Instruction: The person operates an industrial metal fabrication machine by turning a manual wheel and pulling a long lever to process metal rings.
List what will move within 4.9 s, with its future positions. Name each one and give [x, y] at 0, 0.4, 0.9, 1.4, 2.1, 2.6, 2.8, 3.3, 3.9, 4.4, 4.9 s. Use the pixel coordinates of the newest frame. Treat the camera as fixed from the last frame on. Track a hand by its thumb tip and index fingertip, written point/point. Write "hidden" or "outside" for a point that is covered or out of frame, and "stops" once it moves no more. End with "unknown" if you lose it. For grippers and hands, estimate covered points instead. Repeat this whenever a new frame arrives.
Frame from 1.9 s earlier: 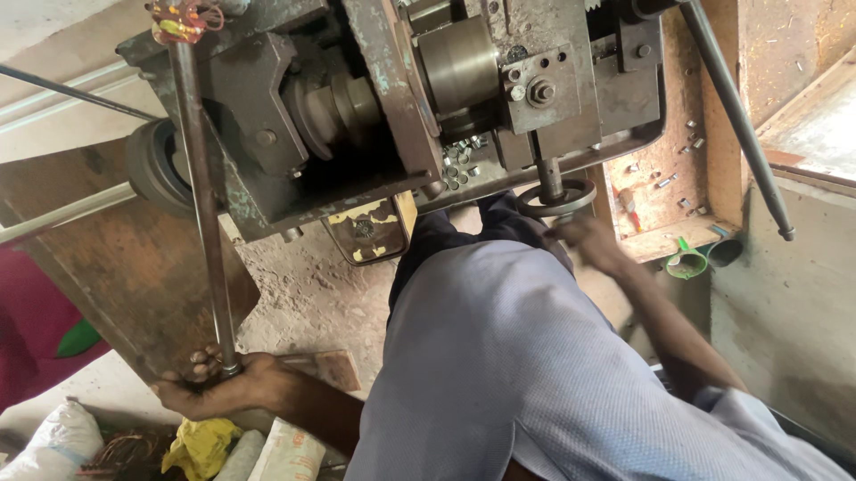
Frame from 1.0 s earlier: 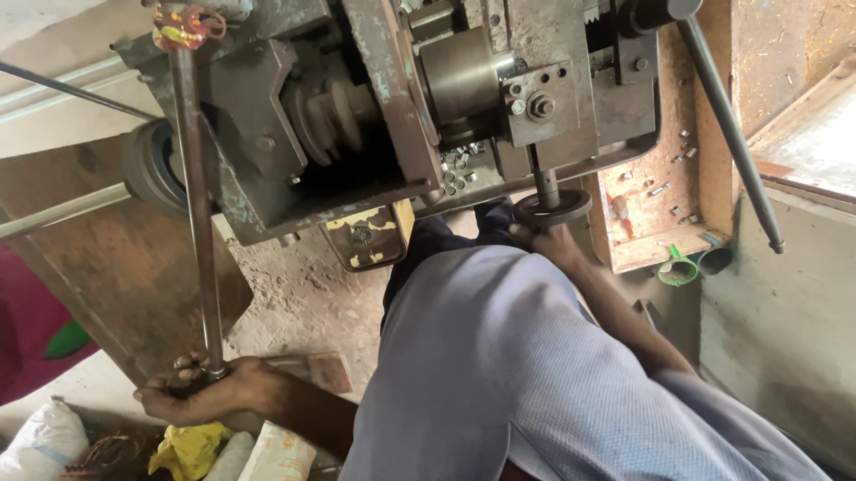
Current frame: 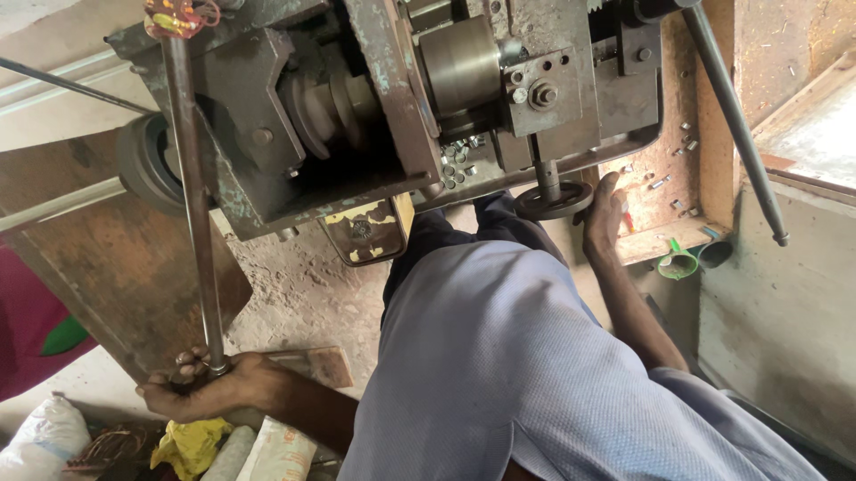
left hand: [145, 399]/[160, 379] [149, 392]/[153, 373] [163, 394]/[178, 378] [139, 394]/[163, 382] [140, 397]/[165, 379] [144, 394]/[160, 375] [146, 393]/[159, 376] [163, 399]/[174, 382] [140, 398]/[163, 384] [139, 396]/[162, 379] [142, 399]/[168, 383]
right hand: [616, 175]/[584, 204] [524, 206]/[528, 205] [546, 203]/[538, 203] [572, 206]/[565, 195] [617, 180]/[581, 192] [591, 198]/[563, 215] [513, 213]/[520, 211] [532, 209]/[529, 209] [548, 211]/[546, 201] [614, 183]/[581, 190] [616, 178]/[581, 206]

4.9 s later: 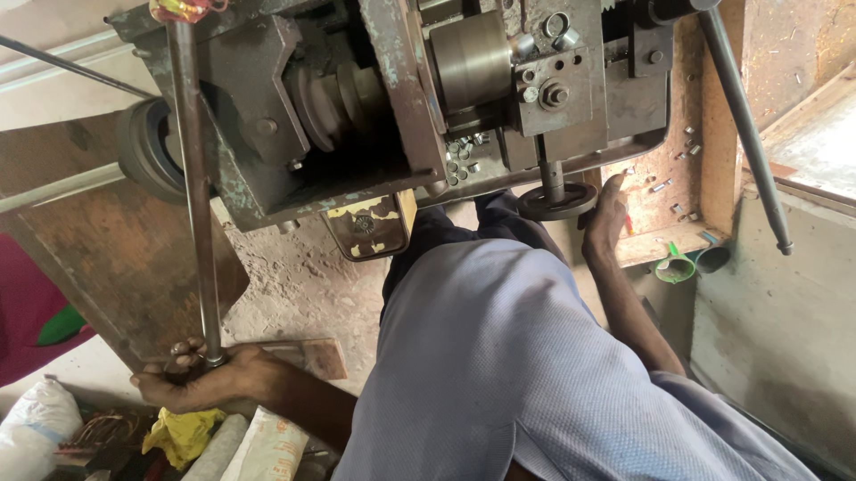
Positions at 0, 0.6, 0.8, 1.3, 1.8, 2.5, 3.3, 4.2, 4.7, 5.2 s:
right hand: [624, 178]/[586, 206] [577, 221]/[570, 233] [515, 222]/[527, 218] [569, 220]/[553, 224] [606, 188]/[575, 194] [620, 176]/[581, 202] [521, 222]/[526, 221] [552, 213]/[544, 220] [622, 178]/[580, 191] [565, 202]/[550, 216]

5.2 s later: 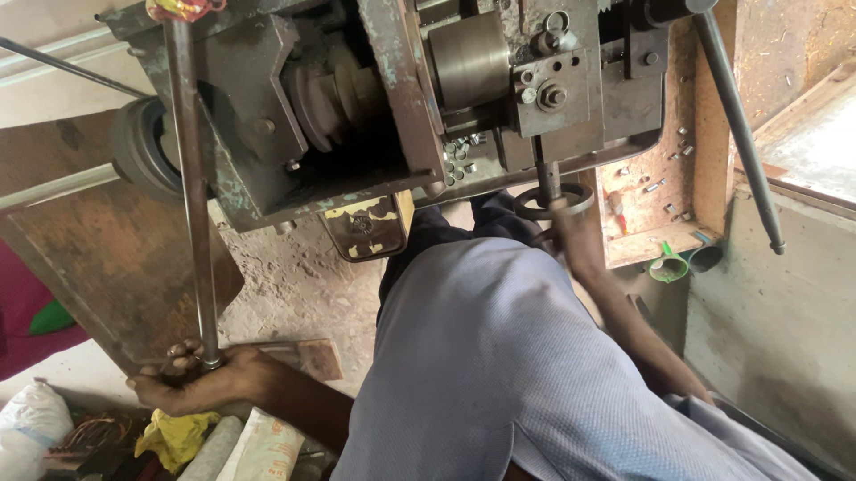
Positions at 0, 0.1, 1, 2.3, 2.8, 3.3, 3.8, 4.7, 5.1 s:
right hand: [561, 202]/[546, 216] [513, 207]/[520, 211] [528, 230]/[519, 221] [615, 175]/[575, 198] [575, 211]/[570, 220] [539, 207]/[544, 196] [520, 227]/[522, 218] [615, 173]/[569, 188] [517, 210]/[518, 211]

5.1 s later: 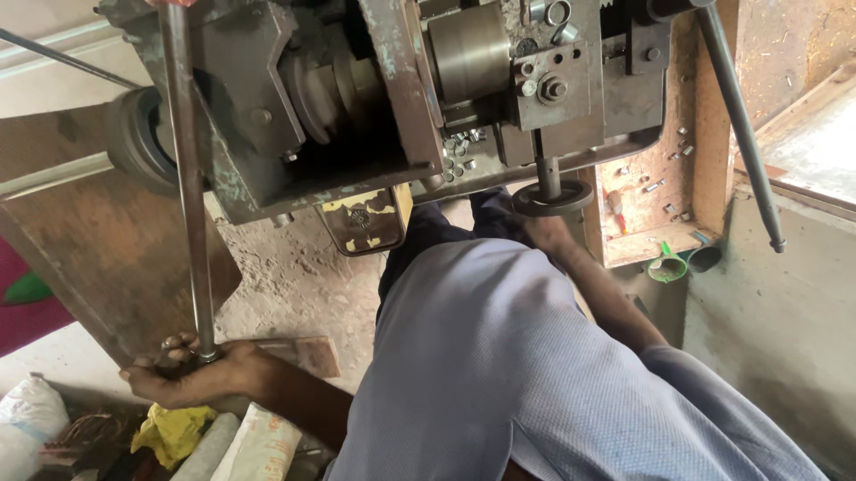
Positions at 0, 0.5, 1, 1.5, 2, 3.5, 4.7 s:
left hand: [132, 379]/[148, 364] [149, 378]/[162, 364] [125, 379]/[149, 366] [128, 384]/[154, 368] [130, 386]/[153, 370] [129, 381]/[150, 366] [136, 380]/[152, 364]
right hand: [519, 207]/[521, 209] [535, 206]/[536, 202] [571, 212]/[566, 196] [605, 185]/[572, 190] [616, 180]/[577, 196] [565, 209]/[562, 205] [541, 207]/[538, 208]

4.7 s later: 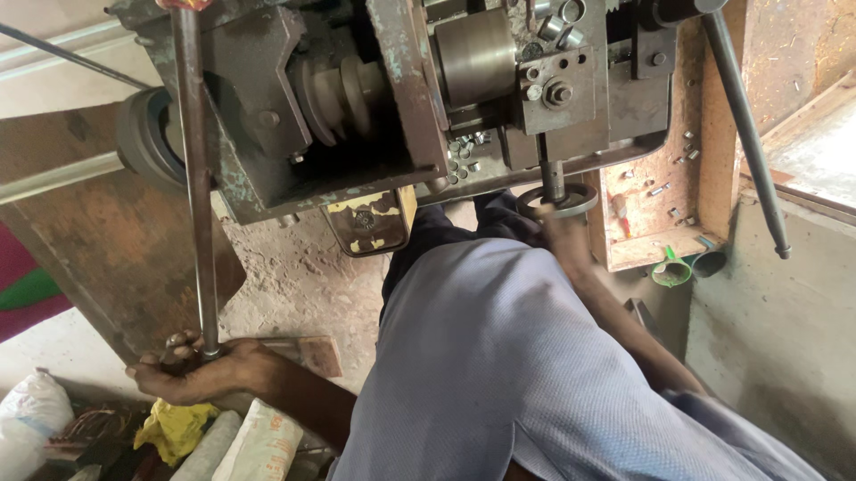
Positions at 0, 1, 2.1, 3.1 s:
right hand: [543, 206]/[539, 208] [543, 222]/[543, 209] [621, 174]/[574, 189] [555, 203]/[544, 197]

